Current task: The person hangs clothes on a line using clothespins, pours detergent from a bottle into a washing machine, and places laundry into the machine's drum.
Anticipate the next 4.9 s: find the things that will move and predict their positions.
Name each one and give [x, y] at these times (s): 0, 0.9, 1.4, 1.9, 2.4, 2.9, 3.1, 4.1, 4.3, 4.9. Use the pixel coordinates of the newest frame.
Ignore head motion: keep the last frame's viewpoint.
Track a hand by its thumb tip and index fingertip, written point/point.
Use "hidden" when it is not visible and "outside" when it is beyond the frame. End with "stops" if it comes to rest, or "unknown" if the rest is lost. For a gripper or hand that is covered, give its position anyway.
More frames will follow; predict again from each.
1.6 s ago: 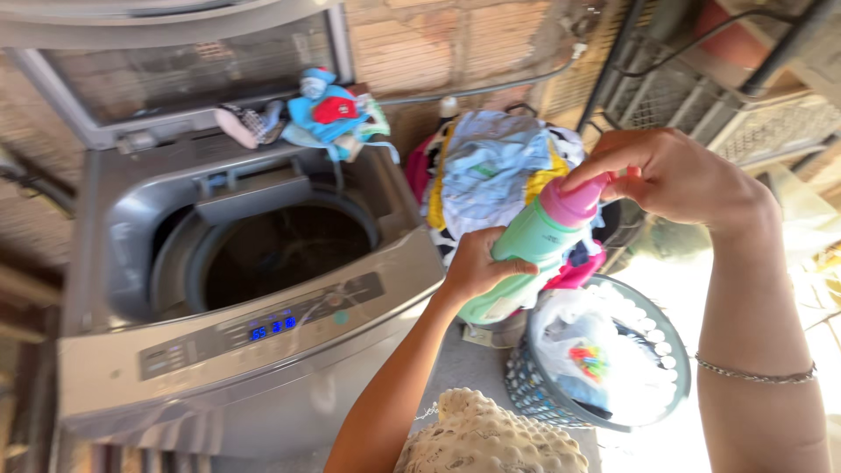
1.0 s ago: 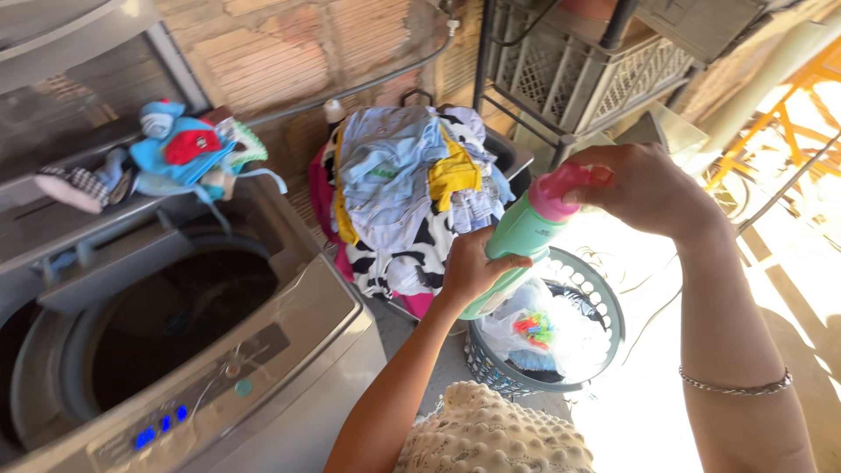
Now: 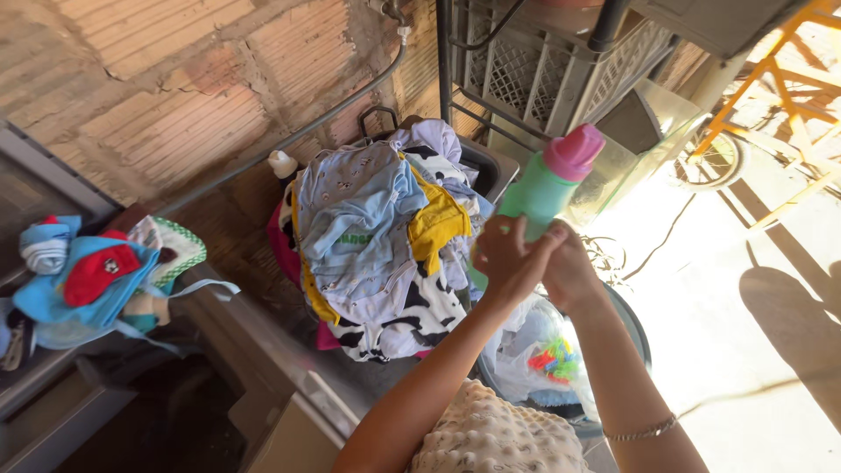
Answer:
green detergent bottle with pink cap: [536, 200] [504, 151] [483, 176] stops
grey detergent drawer: [59, 420] [59, 420] [59, 420] [59, 420] [59, 420] [59, 420] [59, 420] [33, 436] [30, 436] [14, 431]
left hand: [556, 232]/[525, 219] [513, 155]/[480, 138] [502, 164]/[474, 150] [483, 165]/[451, 149] [269, 347]/[210, 340] outside outside outside outside outside
right hand: [537, 235]/[534, 232] [499, 159]/[504, 147] [479, 183]/[476, 188] [491, 179]/[514, 175] [245, 267]/[263, 232] outside/[64, 464] outside/[77, 430] [138, 442]/[125, 385] [146, 438]/[126, 379] [146, 418]/[116, 362]

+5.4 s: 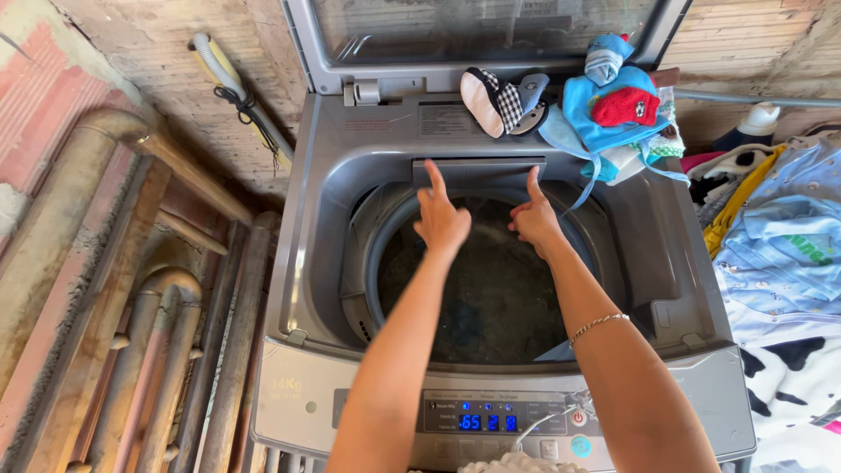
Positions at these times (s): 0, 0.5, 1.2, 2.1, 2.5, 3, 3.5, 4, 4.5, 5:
grey detergent drawer: [480, 171] [479, 170] [523, 187] hidden hidden hidden hidden hidden hidden hidden
left hand: [459, 215]/[430, 162] [448, 216]/[424, 164] [691, 291]/[647, 216] outside outside outside outside outside outside outside
right hand: [521, 219]/[535, 170] [516, 214]/[535, 164] [746, 287]/[767, 253] outside outside outside outside outside outside outside

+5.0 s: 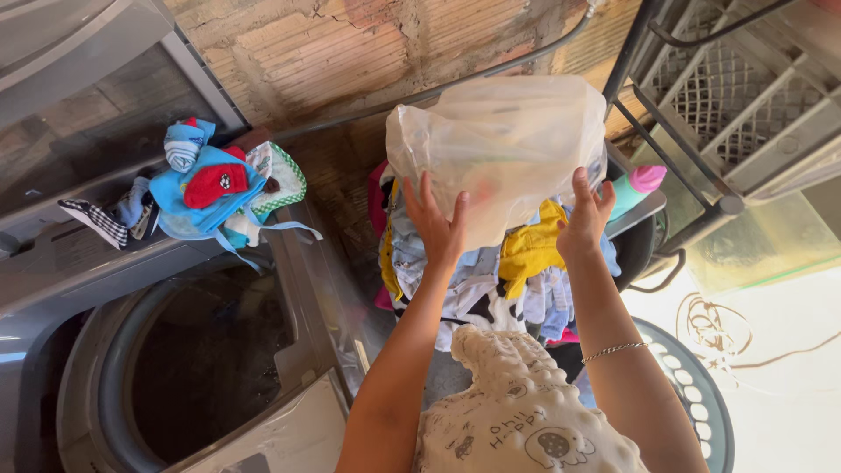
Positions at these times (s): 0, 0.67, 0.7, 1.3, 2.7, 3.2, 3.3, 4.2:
white plastic bag of clothespins: [497, 151] [445, 168] stops
light blue baby neck pillow: [591, 428] [591, 428] [591, 428] [591, 428] [685, 224] [511, 146] [505, 145] [498, 162]
left hand: [469, 194]/[427, 169] [615, 373]/[598, 325] [621, 382]/[606, 334] [590, 413]/[581, 386] [604, 269]/[562, 283] [461, 195]/[458, 176] [465, 189]/[456, 171] [607, 341]/[581, 314]
right hand: [579, 174]/[604, 183] [713, 410]/[699, 405] [718, 426]/[703, 419] [630, 466]/[649, 468] [585, 315]/[708, 256] [467, 231]/[483, 158] [472, 231]/[488, 167] [645, 372]/[670, 370]

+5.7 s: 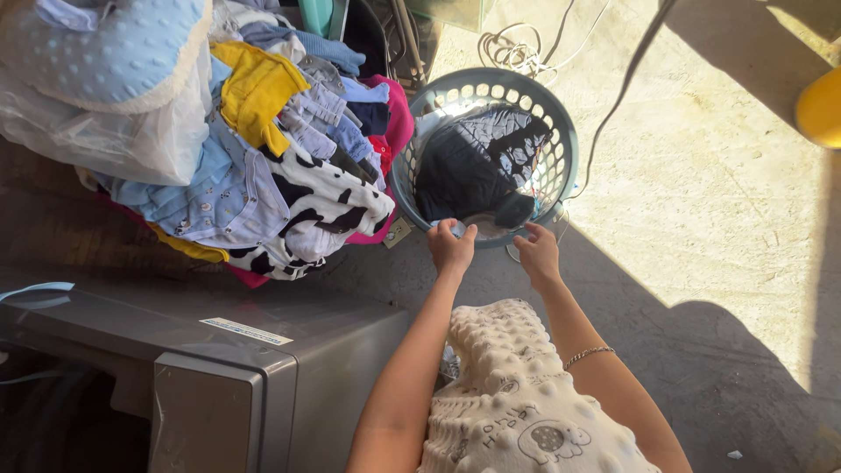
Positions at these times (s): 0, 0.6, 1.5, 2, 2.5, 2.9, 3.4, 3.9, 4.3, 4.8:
dark padded jacket: [476, 164] [476, 164] [475, 140] outside outside [52, 456] [156, 451] [156, 451] hidden hidden
left hand: [473, 227]/[454, 223] [456, 179]/[434, 176] [447, 190]/[415, 160] [254, 109]/[252, 107] outside outside outside [320, 131]/[304, 129] [451, 136]/[437, 138] [461, 172]/[453, 168]
right hand: [516, 242]/[527, 229] [484, 205]/[491, 187] [488, 106]/[503, 119] outside outside outside outside [402, 98]/[397, 95] [523, 132]/[516, 129] [497, 189]/[497, 173]

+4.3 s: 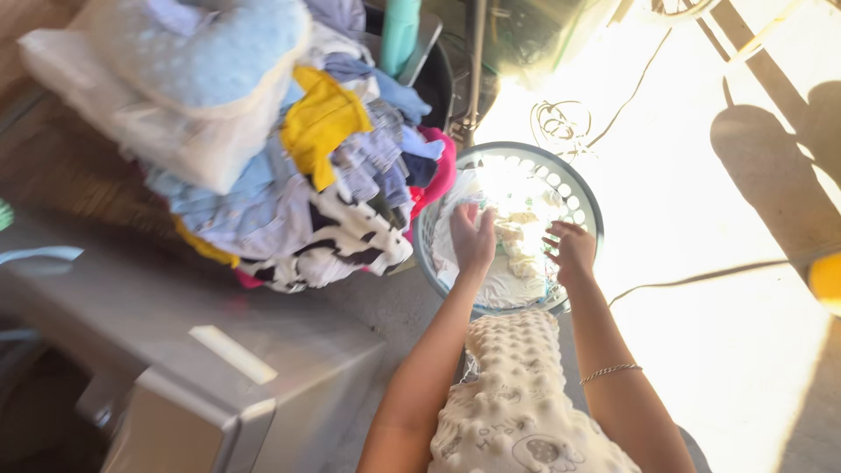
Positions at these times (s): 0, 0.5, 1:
cream patterned cloth: [523, 236] [523, 236] [497, 223]
left hand: [489, 211]/[475, 206] [484, 233]/[478, 226] [480, 228]/[473, 225]
right hand: [558, 225]/[552, 219] [513, 257]/[517, 241] [504, 237]/[503, 233]

